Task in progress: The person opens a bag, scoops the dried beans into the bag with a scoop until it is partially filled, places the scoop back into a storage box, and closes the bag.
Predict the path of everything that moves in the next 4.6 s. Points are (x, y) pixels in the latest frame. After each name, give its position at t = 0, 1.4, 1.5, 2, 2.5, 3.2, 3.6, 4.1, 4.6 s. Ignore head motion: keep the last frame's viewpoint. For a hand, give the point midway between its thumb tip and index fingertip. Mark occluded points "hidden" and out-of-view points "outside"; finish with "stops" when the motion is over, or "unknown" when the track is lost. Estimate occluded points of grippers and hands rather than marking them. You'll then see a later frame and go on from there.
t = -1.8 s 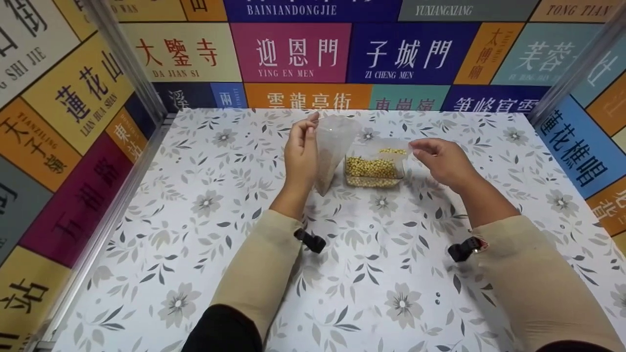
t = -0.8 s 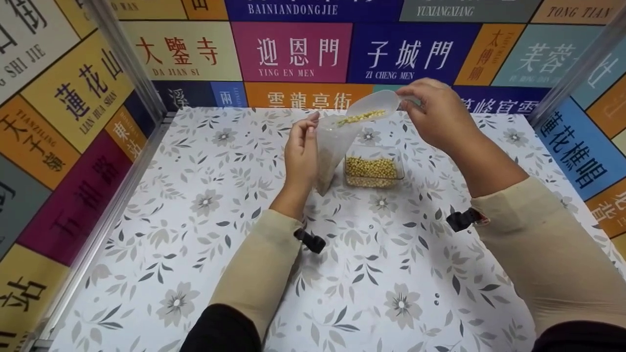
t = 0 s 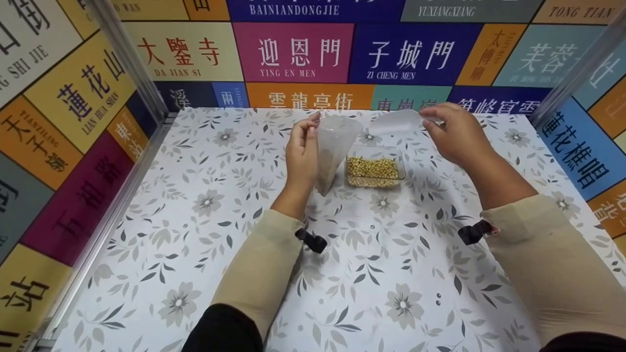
translucent plastic scoop: (398, 122) (378, 164) (378, 166) (374, 168) (377, 163) (385, 155) (394, 121) (384, 105) (386, 109)
right hand: (425, 114) (399, 155) (398, 158) (394, 161) (400, 156) (414, 148) (422, 116) (410, 93) (415, 95)

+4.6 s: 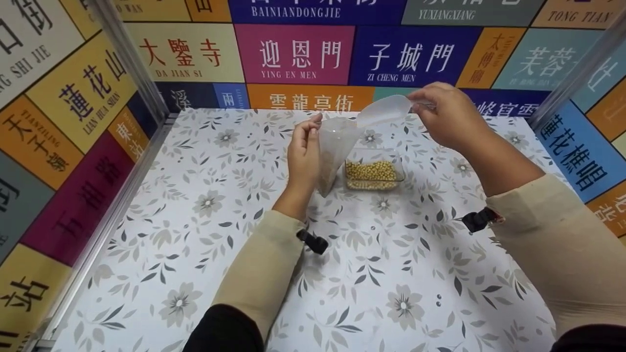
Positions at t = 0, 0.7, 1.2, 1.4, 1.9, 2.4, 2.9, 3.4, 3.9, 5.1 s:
translucent plastic scoop: (387, 110) (392, 148) (387, 154) (385, 154) (380, 163) (375, 170) (374, 169) (384, 160) (391, 142) (387, 111)
right hand: (416, 97) (418, 138) (410, 144) (408, 144) (401, 152) (395, 162) (396, 161) (411, 154) (420, 135) (415, 99)

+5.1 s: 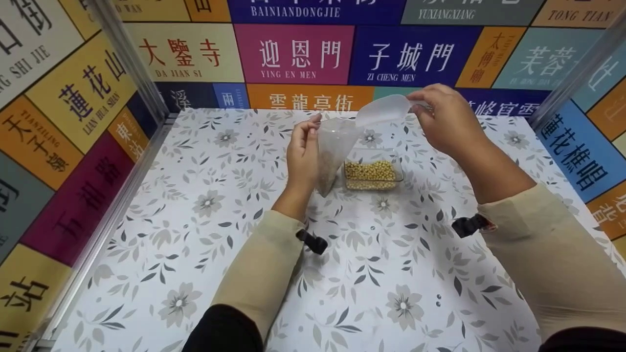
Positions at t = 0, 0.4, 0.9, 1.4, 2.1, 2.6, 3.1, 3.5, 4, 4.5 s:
translucent plastic scoop: (386, 110) (395, 129) (384, 152) (376, 158) (373, 169) (373, 166) (381, 159) (386, 148) (385, 111) (376, 110)
right hand: (414, 99) (422, 119) (408, 143) (398, 149) (393, 160) (395, 158) (410, 153) (416, 141) (413, 101) (402, 97)

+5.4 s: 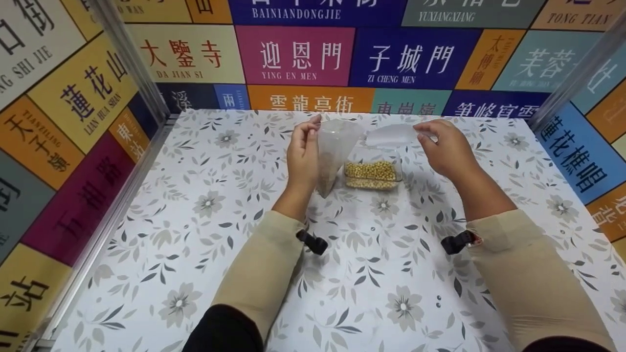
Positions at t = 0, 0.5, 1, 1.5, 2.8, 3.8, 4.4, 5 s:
translucent plastic zip bag: (334, 154) (334, 153) (334, 154) (334, 155) (307, 161) (301, 163) (299, 163) (296, 168)
translucent plastic scoop: (394, 135) (375, 162) (369, 170) (371, 171) (377, 170) stops
left hand: (323, 125) (323, 125) (323, 126) (323, 126) (293, 133) (293, 129) (292, 129) (287, 132)
right hand: (421, 128) (402, 156) (396, 164) (398, 158) (334, 138) (317, 146) (314, 150) (320, 150)

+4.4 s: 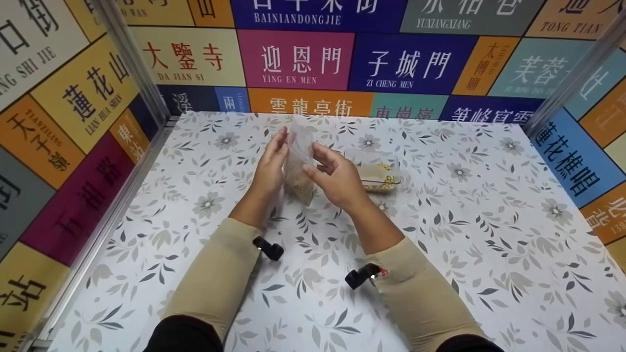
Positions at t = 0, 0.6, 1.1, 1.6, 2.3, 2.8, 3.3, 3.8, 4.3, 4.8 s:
translucent plastic zip bag: (299, 164) (296, 169) (308, 173) (310, 172) (310, 173) (310, 173) stops
left hand: (292, 131) (287, 134) (289, 138) (295, 139) (297, 140) (296, 140) (300, 141) (306, 145) (306, 145) (316, 149)
right hand: (314, 151) (320, 152) (337, 143) (340, 142) (339, 143) (340, 145) (340, 143) (333, 146) (332, 148) (325, 150)

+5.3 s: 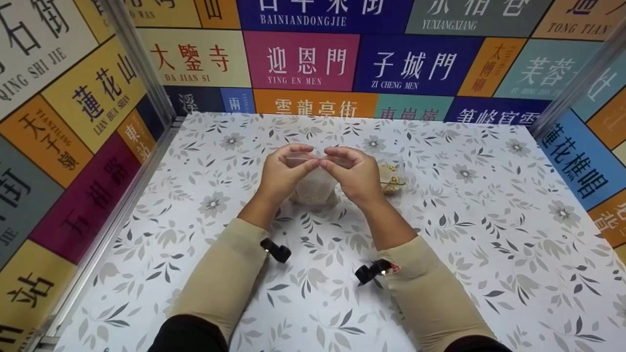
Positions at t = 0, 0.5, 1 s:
left hand: (322, 151) (315, 147) (298, 141)
right hand: (329, 152) (334, 149) (348, 144)

